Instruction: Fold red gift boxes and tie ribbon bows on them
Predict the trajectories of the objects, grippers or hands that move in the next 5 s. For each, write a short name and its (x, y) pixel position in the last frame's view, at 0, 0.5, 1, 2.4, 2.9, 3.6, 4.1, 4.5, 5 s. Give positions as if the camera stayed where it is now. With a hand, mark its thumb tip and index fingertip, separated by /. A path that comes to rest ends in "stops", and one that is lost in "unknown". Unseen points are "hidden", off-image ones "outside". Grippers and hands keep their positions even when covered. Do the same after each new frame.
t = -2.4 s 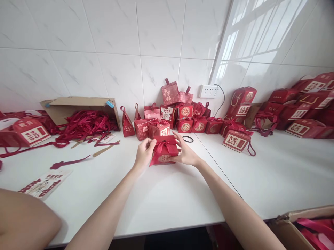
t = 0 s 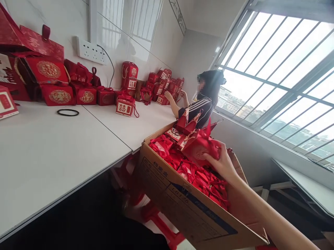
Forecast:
red gift box with gold emblem and bow: (200, 148) (178, 166) hidden hidden hidden hidden hidden hidden hidden
red gift box with gold lettering and bow: hidden hidden hidden (16, 148) outside outside outside outside outside
right hand: (204, 153)/(208, 144) (182, 166)/(175, 164) (142, 127)/(142, 125) unknown

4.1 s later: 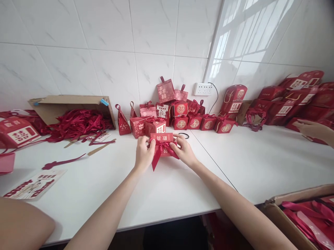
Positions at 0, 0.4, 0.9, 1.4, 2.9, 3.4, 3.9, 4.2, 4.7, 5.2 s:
red gift box with gold lettering and bow: (163, 145) (163, 143) (167, 141) (168, 142) outside outside hidden hidden hidden hidden
tall tapered red patterned gift box: hidden hidden hidden hidden hidden hidden (98, 119) (98, 119) (116, 137) (161, 148)
right hand: (170, 142)/(172, 147) (174, 138)/(175, 144) (166, 153)/(176, 128) (167, 151)/(177, 129) outside outside outside (201, 155)/(204, 151) (122, 132)/(126, 129) (173, 127)/(173, 127)

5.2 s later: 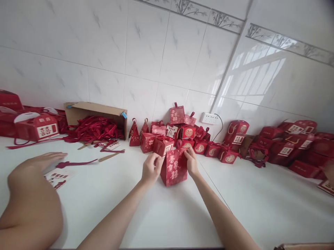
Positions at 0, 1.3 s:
tall tapered red patterned gift box: (174, 167) (176, 173)
left hand: (162, 159)/(160, 164) (176, 167)/(170, 159)
right hand: (185, 148)/(184, 149) (183, 157)/(182, 156)

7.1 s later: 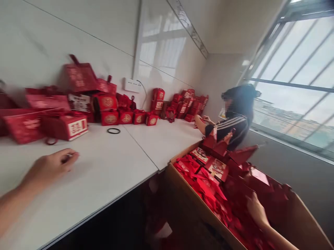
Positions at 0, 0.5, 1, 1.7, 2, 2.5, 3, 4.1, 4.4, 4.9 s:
red house-shaped gift box with cord handle and ribbon: (66, 126) (66, 126) (63, 132) (69, 152) (81, 149) (70, 158) (75, 159) (74, 151) (82, 148) (75, 155)

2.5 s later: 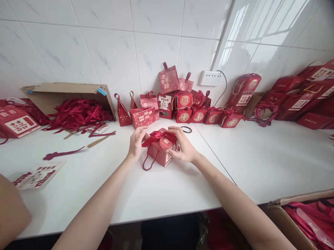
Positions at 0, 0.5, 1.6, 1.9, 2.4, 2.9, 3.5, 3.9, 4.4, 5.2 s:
red house-shaped gift box with cord handle and ribbon: (161, 149) (163, 149) (163, 143) (168, 142) (173, 157) (197, 225) (180, 201) (182, 209) stops
left hand: (145, 130)/(148, 129) (156, 139)/(157, 131) (157, 138)/(150, 142) (143, 136)/(138, 140) (143, 72)/(152, 76) (161, 60)/(177, 60) (181, 184)/(169, 182) (171, 191)/(157, 194) (163, 198)/(154, 201) (157, 201)/(145, 228)
right hand: (165, 151)/(165, 133) (170, 135)/(172, 129) (173, 132)/(177, 141) (188, 123)/(194, 131) (207, 65)/(195, 82) (249, 44)/(212, 82) (192, 195)/(205, 193) (197, 188)/(201, 189) (196, 182)/(212, 197) (206, 200)/(215, 209)

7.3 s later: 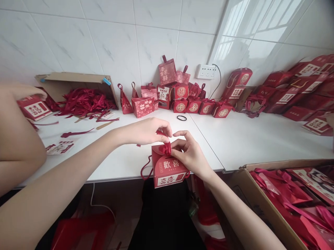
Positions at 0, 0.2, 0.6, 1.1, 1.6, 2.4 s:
left hand: (169, 140)/(170, 140) (166, 141)/(165, 142) (170, 154)/(168, 154) (168, 146)/(168, 155) (167, 143)/(168, 154) (161, 148)/(159, 151)
right hand: (169, 149)/(174, 138) (169, 148)/(175, 139) (170, 148)/(174, 145) (169, 146)/(170, 147) (176, 153)/(172, 153) (187, 149)/(187, 152)

